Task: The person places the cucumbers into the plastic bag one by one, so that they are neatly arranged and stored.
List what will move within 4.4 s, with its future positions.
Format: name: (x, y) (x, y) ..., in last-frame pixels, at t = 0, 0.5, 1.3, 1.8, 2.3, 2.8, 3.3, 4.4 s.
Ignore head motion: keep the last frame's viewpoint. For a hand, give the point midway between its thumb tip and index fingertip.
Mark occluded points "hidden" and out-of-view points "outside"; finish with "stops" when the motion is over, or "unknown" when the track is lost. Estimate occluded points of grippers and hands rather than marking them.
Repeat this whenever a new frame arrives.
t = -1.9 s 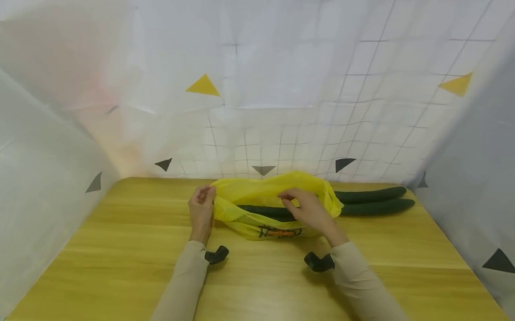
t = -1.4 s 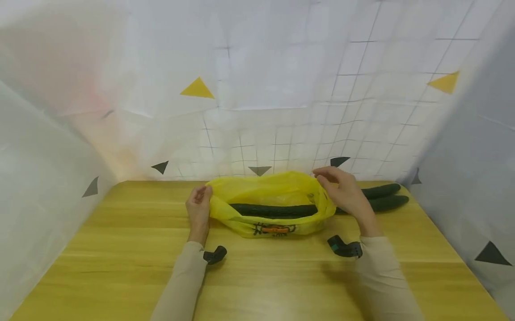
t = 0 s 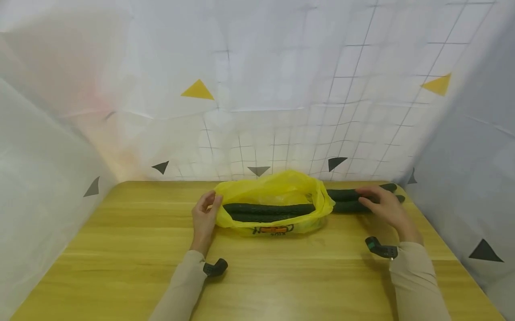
dark green cucumber: (362, 207) (362, 207) (364, 206) (363, 206) (365, 208) (371, 201) (375, 182) (397, 154)
right hand: (364, 195) (364, 199) (358, 207) (356, 208) (359, 208) (370, 202) (381, 184) (399, 160)

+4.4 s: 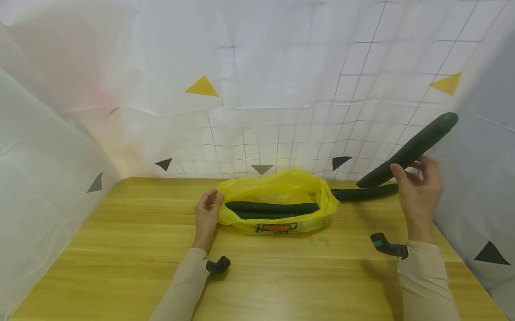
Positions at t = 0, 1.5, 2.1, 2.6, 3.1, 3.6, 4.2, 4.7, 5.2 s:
dark green cucumber: (407, 154) (399, 154) (368, 157) (353, 161) (339, 163) (323, 169) (308, 176) (301, 179) (290, 185)
right hand: (406, 160) (399, 156) (369, 161) (354, 166) (342, 169) (328, 175) (316, 182) (309, 186) (301, 190)

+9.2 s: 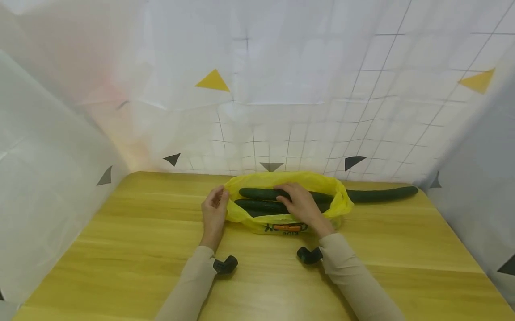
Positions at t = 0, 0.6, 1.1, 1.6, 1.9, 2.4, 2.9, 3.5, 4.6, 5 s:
right hand: (280, 194) (287, 193) (291, 194) (290, 194) (290, 195) (290, 195) (290, 195) (298, 188) (344, 171) (353, 172)

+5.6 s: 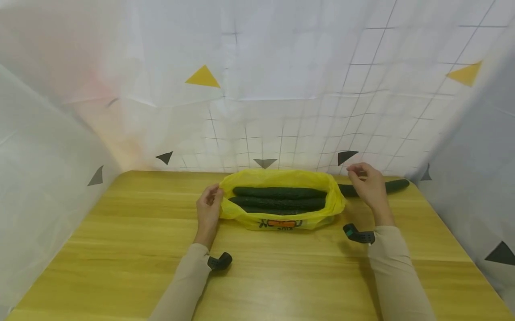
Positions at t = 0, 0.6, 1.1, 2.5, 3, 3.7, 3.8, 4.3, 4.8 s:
dark green cucumber: (386, 187) (386, 187) (373, 189) (372, 184) (383, 172) (388, 160) (388, 158) (391, 155) (394, 151)
right hand: (355, 169) (354, 179) (351, 188) (360, 178) (378, 166) (391, 155) (393, 153) (399, 149) (403, 145)

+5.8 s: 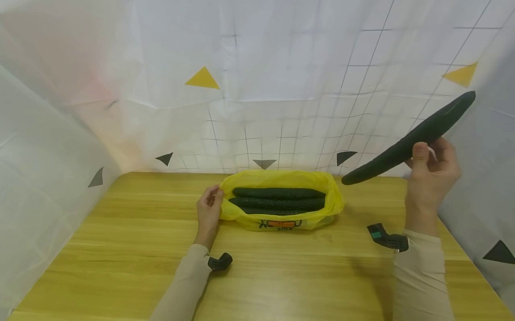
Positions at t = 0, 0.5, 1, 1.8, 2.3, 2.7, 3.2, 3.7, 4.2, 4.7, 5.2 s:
dark green cucumber: (410, 144) (414, 145) (388, 149) (352, 158) (345, 160) (336, 160) (325, 159) (316, 160) (309, 162) (304, 163) (296, 168)
right hand: (425, 138) (432, 137) (405, 140) (364, 148) (356, 150) (345, 152) (332, 156) (323, 161) (316, 165) (312, 167) (303, 171)

